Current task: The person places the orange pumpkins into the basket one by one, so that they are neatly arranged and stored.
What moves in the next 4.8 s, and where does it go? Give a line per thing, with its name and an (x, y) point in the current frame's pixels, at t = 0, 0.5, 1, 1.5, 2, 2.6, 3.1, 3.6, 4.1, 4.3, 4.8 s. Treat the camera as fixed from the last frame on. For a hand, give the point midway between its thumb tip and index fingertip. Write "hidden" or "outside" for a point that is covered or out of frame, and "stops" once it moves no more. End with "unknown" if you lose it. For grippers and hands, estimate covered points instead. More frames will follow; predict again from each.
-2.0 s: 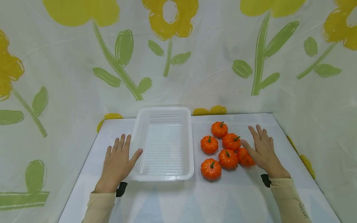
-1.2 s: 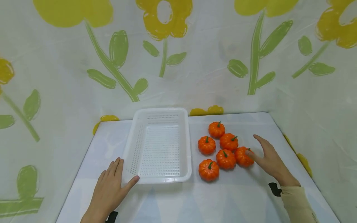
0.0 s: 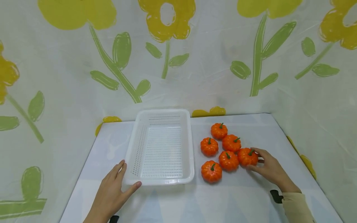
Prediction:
small orange pumpkin: (248, 158) (253, 149) (230, 140) (193, 139) (165, 143) (144, 158) (146, 167) stops
right hand: (248, 159) (255, 151) (232, 141) (195, 140) (166, 144) (143, 159) (145, 169) (145, 168) (145, 162) (147, 157) (185, 148)

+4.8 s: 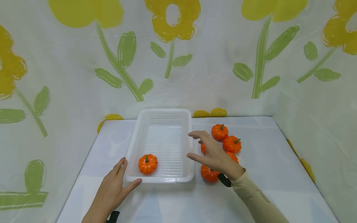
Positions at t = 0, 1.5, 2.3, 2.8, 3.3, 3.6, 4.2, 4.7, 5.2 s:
small orange pumpkin: (210, 173) (210, 172) (209, 174) (210, 168) (209, 159) (206, 153) (191, 145) (178, 146) (171, 154)
right hand: (186, 147) (209, 173) (207, 176) (209, 170) (209, 160) (206, 154) (190, 146) (175, 146) (168, 155)

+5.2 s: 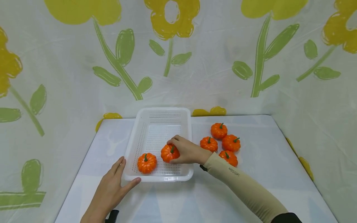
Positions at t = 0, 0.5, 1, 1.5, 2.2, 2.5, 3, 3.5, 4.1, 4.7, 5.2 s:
small orange pumpkin: (170, 154) (168, 163) stops
right hand: (167, 154) (165, 164) (164, 164) (163, 164) (175, 149) (191, 145) (222, 153) (227, 158) (226, 160) unknown

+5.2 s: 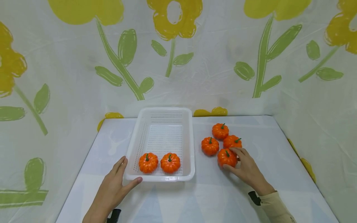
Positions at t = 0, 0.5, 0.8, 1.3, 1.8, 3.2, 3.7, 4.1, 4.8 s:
small orange pumpkin: (227, 158) (223, 155) (220, 154) (215, 150) (206, 145) (184, 134) (172, 124) (161, 122) (151, 135)
right hand: (226, 159) (222, 156) (218, 154) (214, 150) (204, 146) (183, 133) (171, 123) (159, 120) (147, 134)

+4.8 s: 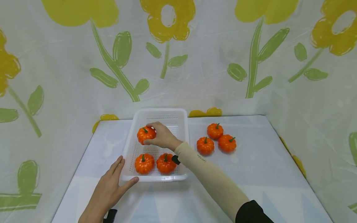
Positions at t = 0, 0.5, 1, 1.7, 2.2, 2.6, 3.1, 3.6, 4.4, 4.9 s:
small orange pumpkin: (146, 135) (147, 143) (147, 144) (147, 145) stops
right hand: (143, 135) (144, 143) (145, 144) (145, 145) (145, 144) (145, 142) (151, 134) (170, 129) (197, 132) (210, 135)

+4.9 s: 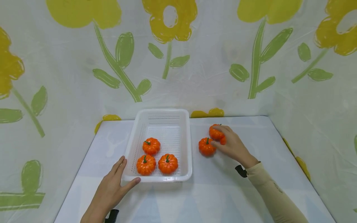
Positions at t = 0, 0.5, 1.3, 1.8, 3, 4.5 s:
small orange pumpkin: (224, 141) (224, 141) (228, 144) (228, 144) (227, 137) (191, 131)
right hand: (212, 136) (224, 138) (227, 141) (227, 142) (226, 136) (189, 130)

